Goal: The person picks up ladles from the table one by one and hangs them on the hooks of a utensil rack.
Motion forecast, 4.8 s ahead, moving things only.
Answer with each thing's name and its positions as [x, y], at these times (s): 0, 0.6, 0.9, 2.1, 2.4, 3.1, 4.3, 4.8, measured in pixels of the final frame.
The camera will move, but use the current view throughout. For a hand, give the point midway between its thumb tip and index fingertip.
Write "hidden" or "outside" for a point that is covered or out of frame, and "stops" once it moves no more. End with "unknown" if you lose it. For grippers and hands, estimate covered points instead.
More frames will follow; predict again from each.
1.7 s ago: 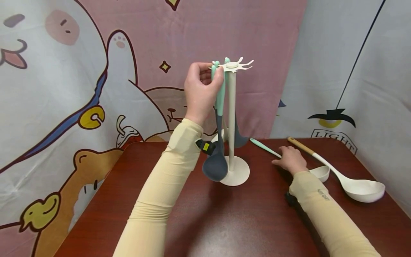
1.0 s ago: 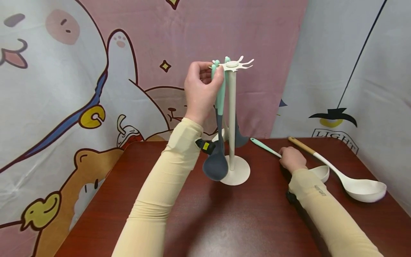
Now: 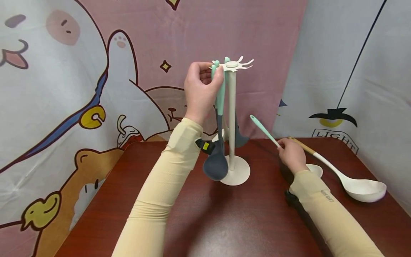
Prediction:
white ladle with mint green handle: [279, 146] [275, 138] [272, 133] [270, 113] [269, 110] [261, 112] [249, 114] [246, 115]
right hand: [281, 146] [277, 137] [274, 132] [272, 113] [271, 111] [263, 112] [253, 118] [253, 123]

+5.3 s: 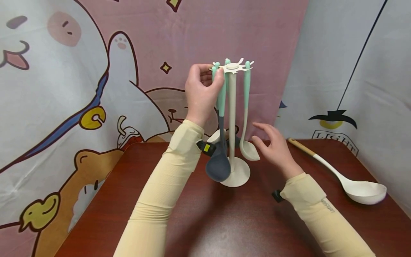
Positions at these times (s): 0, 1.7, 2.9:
right hand: [255, 131] [273, 149] [297, 150]

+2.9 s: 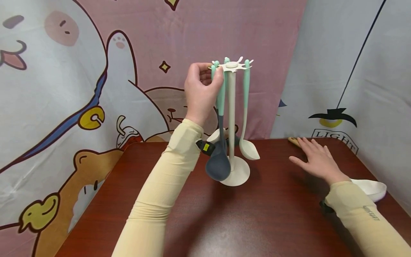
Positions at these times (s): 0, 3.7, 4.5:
white ladle with wooden handle: [335, 170] [305, 148] [288, 140]
right hand: [297, 148] [308, 149] [290, 143]

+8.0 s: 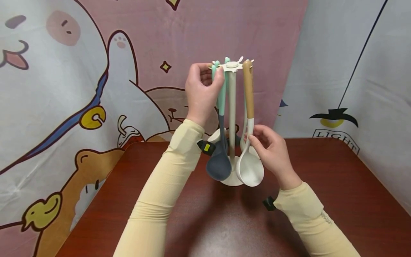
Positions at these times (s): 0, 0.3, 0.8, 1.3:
right hand: [251, 135] [249, 135] [253, 136] [258, 140]

